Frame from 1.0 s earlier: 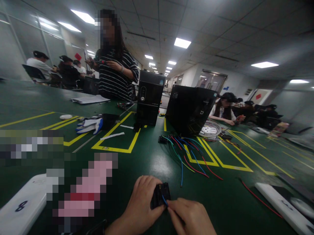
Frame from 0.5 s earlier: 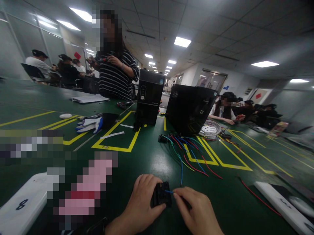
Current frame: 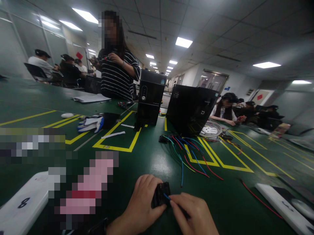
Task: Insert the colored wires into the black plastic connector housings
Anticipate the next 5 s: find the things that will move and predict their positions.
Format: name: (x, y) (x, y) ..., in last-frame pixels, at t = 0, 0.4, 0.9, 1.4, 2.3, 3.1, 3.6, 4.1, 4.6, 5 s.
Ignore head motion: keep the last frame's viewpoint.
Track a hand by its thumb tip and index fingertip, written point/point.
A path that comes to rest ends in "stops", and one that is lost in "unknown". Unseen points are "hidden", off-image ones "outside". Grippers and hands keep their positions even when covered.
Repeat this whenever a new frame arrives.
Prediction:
right hand: (175, 202)/(168, 205) (173, 207)/(165, 208) (177, 199)/(169, 199) (175, 205)/(166, 203) (180, 200)/(172, 199) (180, 203)/(172, 203) (174, 211)/(166, 212) (180, 201)/(172, 200) (178, 209)/(171, 212) (179, 205)/(170, 203)

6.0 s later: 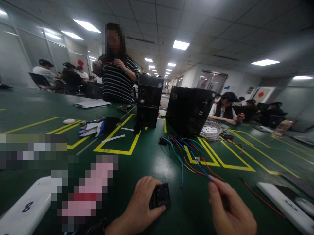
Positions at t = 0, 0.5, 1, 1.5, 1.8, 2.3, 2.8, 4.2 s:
black connector housing: (161, 196) (160, 193) (160, 193) (156, 188) (153, 185) (157, 172) (153, 138) (154, 140)
blue wire: (207, 175) (186, 175) (192, 177) (192, 166) (171, 174) hidden hidden hidden
left hand: (159, 206)/(163, 192) (159, 203)/(162, 187) (159, 207)/(160, 182) (154, 195)/(155, 177) (151, 192)/(152, 168) (157, 193)/(154, 169) (155, 187)/(157, 169) (158, 189)/(158, 171)
right hand: (211, 187)/(209, 179) (191, 183)/(187, 178) (195, 183)/(192, 179) (193, 168)/(189, 165) (164, 180)/(164, 173) (154, 184)/(154, 164) (155, 138)/(158, 135) (166, 138)/(167, 137)

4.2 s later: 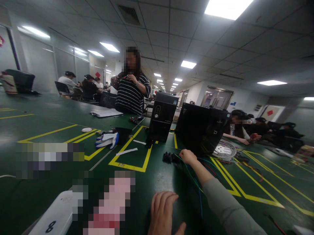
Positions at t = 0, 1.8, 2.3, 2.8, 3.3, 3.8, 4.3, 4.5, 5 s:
black connector housing with red and green wires: hidden (203, 163) (208, 166) (224, 175) (223, 174) (180, 229) stops
left hand: (178, 221)/(178, 198) (174, 220)/(178, 200) (174, 219)/(179, 201) (174, 219)/(179, 201) (176, 223)/(180, 202) outside/(182, 209) outside/(187, 220) outside/(191, 223) outside/(187, 224)
right hand: (179, 156)/(180, 155) (209, 160)/(210, 161) (216, 162)/(215, 163) (236, 167)/(234, 167) (248, 180)/(242, 172) outside unknown

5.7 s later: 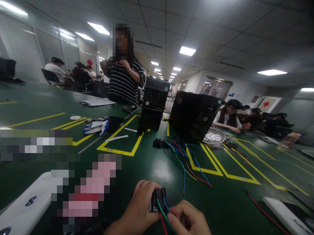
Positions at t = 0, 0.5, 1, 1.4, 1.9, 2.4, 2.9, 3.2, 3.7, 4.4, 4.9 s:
blue wire: (168, 208) (168, 212) (168, 215) (170, 224) (170, 209) (167, 216) (168, 212) (169, 213) (167, 213) (168, 210) (171, 206)
left hand: (163, 212)/(162, 196) (165, 211)/(163, 195) (164, 212)/(165, 195) (161, 212)/(164, 195) (162, 213)/(167, 196) stops

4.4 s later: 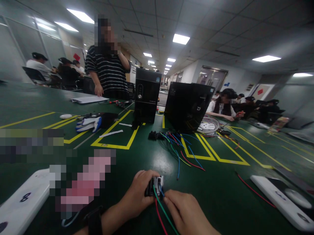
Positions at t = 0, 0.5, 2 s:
blue wire: (163, 193) (166, 190) (183, 127)
right hand: (166, 199)/(166, 210) (170, 193)/(169, 204) (183, 127)/(183, 124)

